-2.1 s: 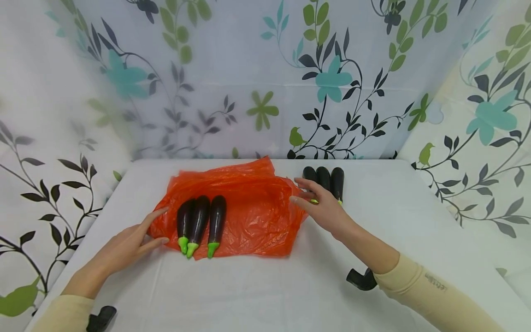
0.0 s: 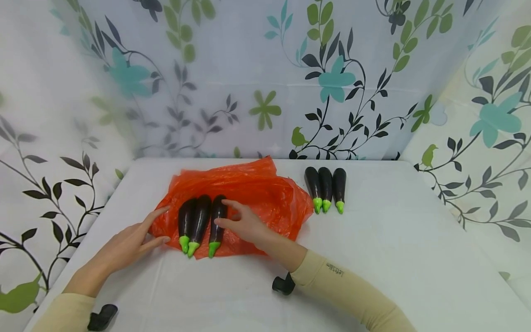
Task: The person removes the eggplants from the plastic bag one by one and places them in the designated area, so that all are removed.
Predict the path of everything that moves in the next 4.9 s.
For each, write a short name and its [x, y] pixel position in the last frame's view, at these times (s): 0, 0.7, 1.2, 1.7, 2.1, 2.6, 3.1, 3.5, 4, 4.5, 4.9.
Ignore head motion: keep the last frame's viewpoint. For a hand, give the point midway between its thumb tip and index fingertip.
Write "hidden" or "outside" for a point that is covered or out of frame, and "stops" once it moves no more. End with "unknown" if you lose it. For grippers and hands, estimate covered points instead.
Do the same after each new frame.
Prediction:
dark purple eggplant with green stem: [217, 222] [217, 222] [217, 223] [218, 224] [219, 223] [230, 220] [248, 219] [259, 220] [268, 220] [303, 187] [317, 177]
right hand: [214, 210] [210, 217] [206, 221] [209, 220] [209, 220] [221, 216] [242, 216] [252, 217] [262, 217] [300, 184] [311, 175]

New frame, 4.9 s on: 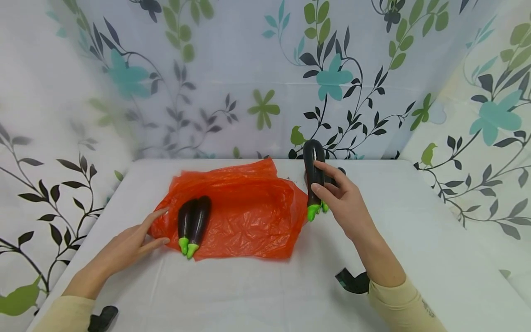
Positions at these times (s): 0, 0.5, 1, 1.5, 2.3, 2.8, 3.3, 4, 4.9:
dark purple eggplant with green stem: [314, 176] [347, 158] [361, 161] [365, 171] [362, 184] [360, 188] [359, 191] [359, 191] [353, 193]
right hand: [309, 174] [342, 158] [356, 160] [358, 167] [355, 179] [352, 184] [350, 184] [348, 186] [353, 180]

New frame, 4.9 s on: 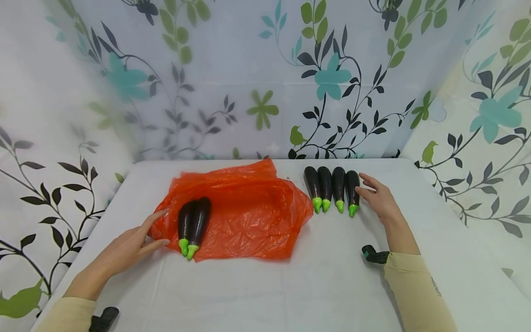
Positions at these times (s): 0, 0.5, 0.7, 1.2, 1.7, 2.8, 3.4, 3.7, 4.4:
right hand: [353, 179] [353, 171] [351, 169] [339, 165] [321, 169] [243, 194] [214, 206] [201, 218] [193, 233]

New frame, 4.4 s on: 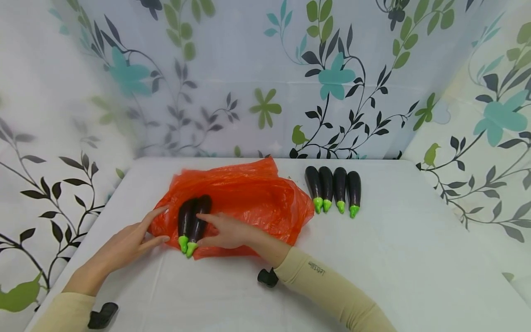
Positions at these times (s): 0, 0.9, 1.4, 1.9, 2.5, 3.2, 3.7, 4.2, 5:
dark purple eggplant with green stem: [199, 222] [199, 222] [200, 223] [212, 218] [225, 218] [248, 205] [265, 196] [282, 191] [313, 190]
right hand: [193, 231] [188, 233] [190, 229] [201, 220] [217, 222] [245, 208] [264, 199] [282, 195] [311, 194]

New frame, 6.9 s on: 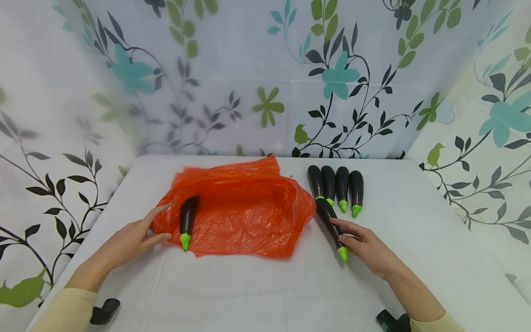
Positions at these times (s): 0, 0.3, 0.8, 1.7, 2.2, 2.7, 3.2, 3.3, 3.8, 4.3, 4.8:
right hand: [329, 228] [329, 231] [329, 233] [329, 235] [334, 224] [336, 202] [328, 190] [325, 189] [311, 182] [292, 185] [273, 190]

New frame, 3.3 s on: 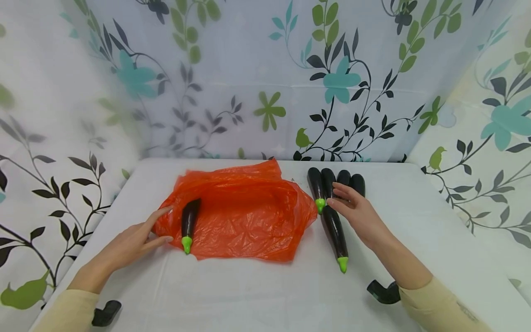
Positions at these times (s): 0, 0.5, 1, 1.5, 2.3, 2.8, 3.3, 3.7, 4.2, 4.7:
right hand: [326, 192] [312, 185] [293, 188] [274, 193] [230, 201] [207, 206] [194, 210] [190, 214] [182, 220] [179, 227]

